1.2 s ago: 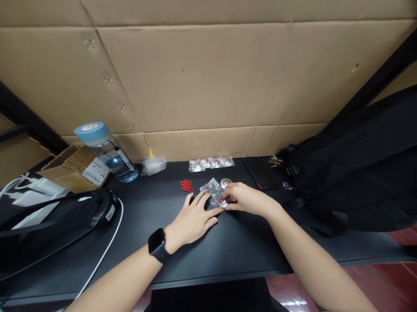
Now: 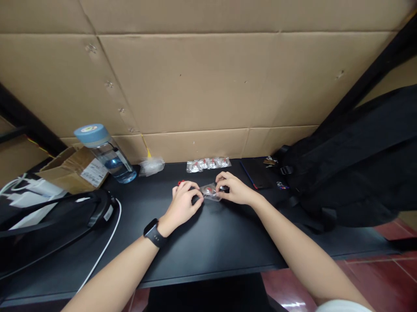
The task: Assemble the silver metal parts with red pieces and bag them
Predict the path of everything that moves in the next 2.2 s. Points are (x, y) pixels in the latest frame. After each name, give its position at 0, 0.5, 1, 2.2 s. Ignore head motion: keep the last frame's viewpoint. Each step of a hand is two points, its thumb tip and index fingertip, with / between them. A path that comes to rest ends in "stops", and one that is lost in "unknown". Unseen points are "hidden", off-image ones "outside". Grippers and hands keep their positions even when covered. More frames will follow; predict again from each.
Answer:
clear plastic bag: (210, 192) (207, 190) (206, 191) (201, 195)
silver disc with red piece: (209, 190) (208, 189) (207, 192) (203, 195)
left hand: (201, 199)/(202, 200) (195, 196)/(195, 200) (202, 197)/(196, 184) (191, 195)/(195, 183)
right hand: (217, 196)/(217, 195) (214, 190)/(217, 195) (213, 188)/(215, 196) (208, 196)/(209, 196)

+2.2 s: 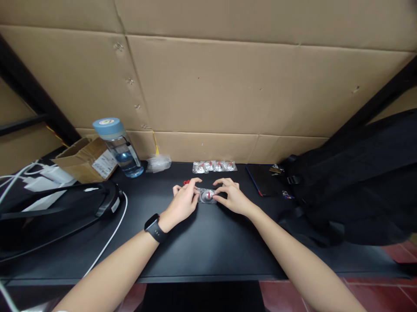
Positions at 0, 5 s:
right hand: (214, 198)/(214, 198) (228, 196)/(232, 189)

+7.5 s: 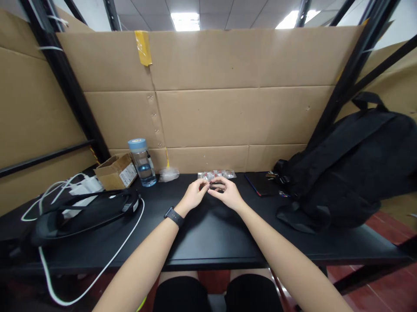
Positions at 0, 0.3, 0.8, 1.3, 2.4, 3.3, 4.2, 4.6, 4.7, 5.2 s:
silver metal disc: (214, 185) (210, 187) (212, 186) (220, 194) (218, 197) stops
silver metal disc: hidden hidden hidden hidden (226, 180) (211, 184) (212, 184) (209, 187) (209, 190) (207, 194)
small red plastic pin: hidden hidden (212, 185) (221, 191) (219, 195) hidden hidden hidden hidden hidden
left hand: (209, 185)/(210, 187) (208, 187)/(209, 189) (211, 187)/(211, 189) (194, 185)/(195, 187) (198, 182)/(198, 182) (207, 184)/(208, 184) (208, 184)/(209, 185) (205, 178)/(207, 179) (210, 185)/(211, 184) (208, 192)/(209, 193)
right hand: (209, 191)/(211, 183) (208, 194)/(210, 185) (213, 185)/(213, 193) (222, 187)/(223, 192) (221, 184)/(222, 178) (209, 187)/(211, 185) (210, 186)/(212, 185) (211, 189)/(212, 189) (212, 189)/(212, 191) (214, 193)/(213, 186)

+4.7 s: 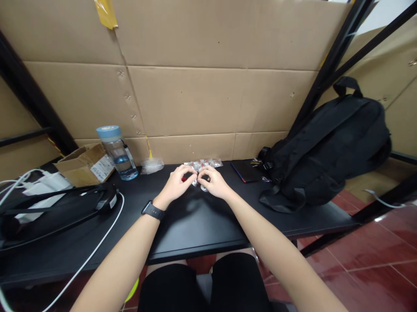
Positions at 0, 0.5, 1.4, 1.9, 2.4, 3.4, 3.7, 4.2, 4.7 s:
silver metal disc: (203, 187) (205, 187) (201, 176) (199, 180) (201, 178) (205, 174) (205, 175) (214, 165) (215, 171)
clear plastic bag: hidden hidden hidden hidden hidden hidden (153, 166) (197, 174) (202, 181)
small red plastic pin: (194, 179) (192, 182) (190, 176) (192, 177) (196, 178) (200, 174) (200, 175) (208, 166) (209, 173)
left hand: (196, 175)/(197, 175) (194, 182)/(196, 184) (193, 178)/(192, 179) (196, 179)/(195, 181) (181, 174)/(181, 174) (161, 174)/(163, 167) (163, 177)/(163, 169) (191, 182)/(200, 166) (202, 200)/(207, 192)
right hand: (198, 180)/(198, 181) (201, 184)/(200, 177) (200, 174)/(203, 175) (197, 177)/(200, 177) (198, 182)/(198, 173) (202, 179)/(203, 170) (202, 179)/(202, 170) (210, 171)/(210, 162) (211, 176)/(213, 170)

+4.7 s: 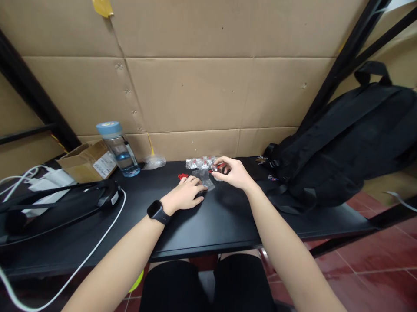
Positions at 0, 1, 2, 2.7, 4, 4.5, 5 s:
silver metal disc: (216, 169) (216, 183) (205, 186) (205, 180) hidden (201, 177) (212, 166)
clear plastic bag: (203, 179) (202, 180) (204, 185) (204, 180) (200, 177) (199, 177) (210, 166)
left hand: (203, 198)/(208, 190) (202, 199)/(209, 192) (200, 201)/(210, 197) (200, 186)/(199, 186) (197, 180)/(198, 171) (193, 178)/(192, 163) (174, 175)/(178, 173)
right hand: (213, 174)/(215, 167) (215, 193)/(218, 188) (206, 181)/(206, 176) (210, 181)/(211, 182) (204, 181)/(201, 179) (205, 177)/(206, 169) unknown

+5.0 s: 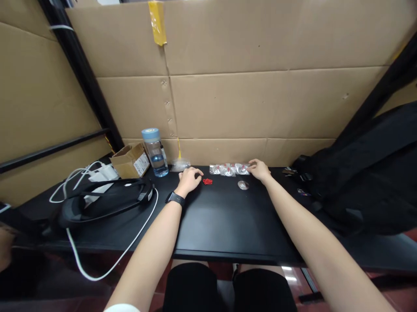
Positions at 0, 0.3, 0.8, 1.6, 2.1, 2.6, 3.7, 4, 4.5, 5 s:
clear plastic bag: (236, 174) (241, 169) (245, 170) hidden hidden hidden hidden hidden hidden hidden
silver metal disc: (243, 185) (243, 185) (245, 186) (228, 181) (228, 180) (227, 182) (229, 183) (233, 195) stops
silver metal disc: hidden hidden hidden hidden hidden hidden hidden (246, 188) (245, 187) (240, 179)
small red plastic pin: hidden hidden hidden (224, 180) (226, 181) (228, 183) (234, 182) (235, 193) stops
left hand: (200, 178)/(204, 177) (207, 188)/(210, 183) (209, 182)/(209, 182) (225, 182)/(226, 183) (226, 182)/(226, 183) (224, 184)/(225, 185) (227, 189)/(228, 178) (205, 179)/(207, 176) (210, 184)/(211, 185) (213, 184)/(212, 187)

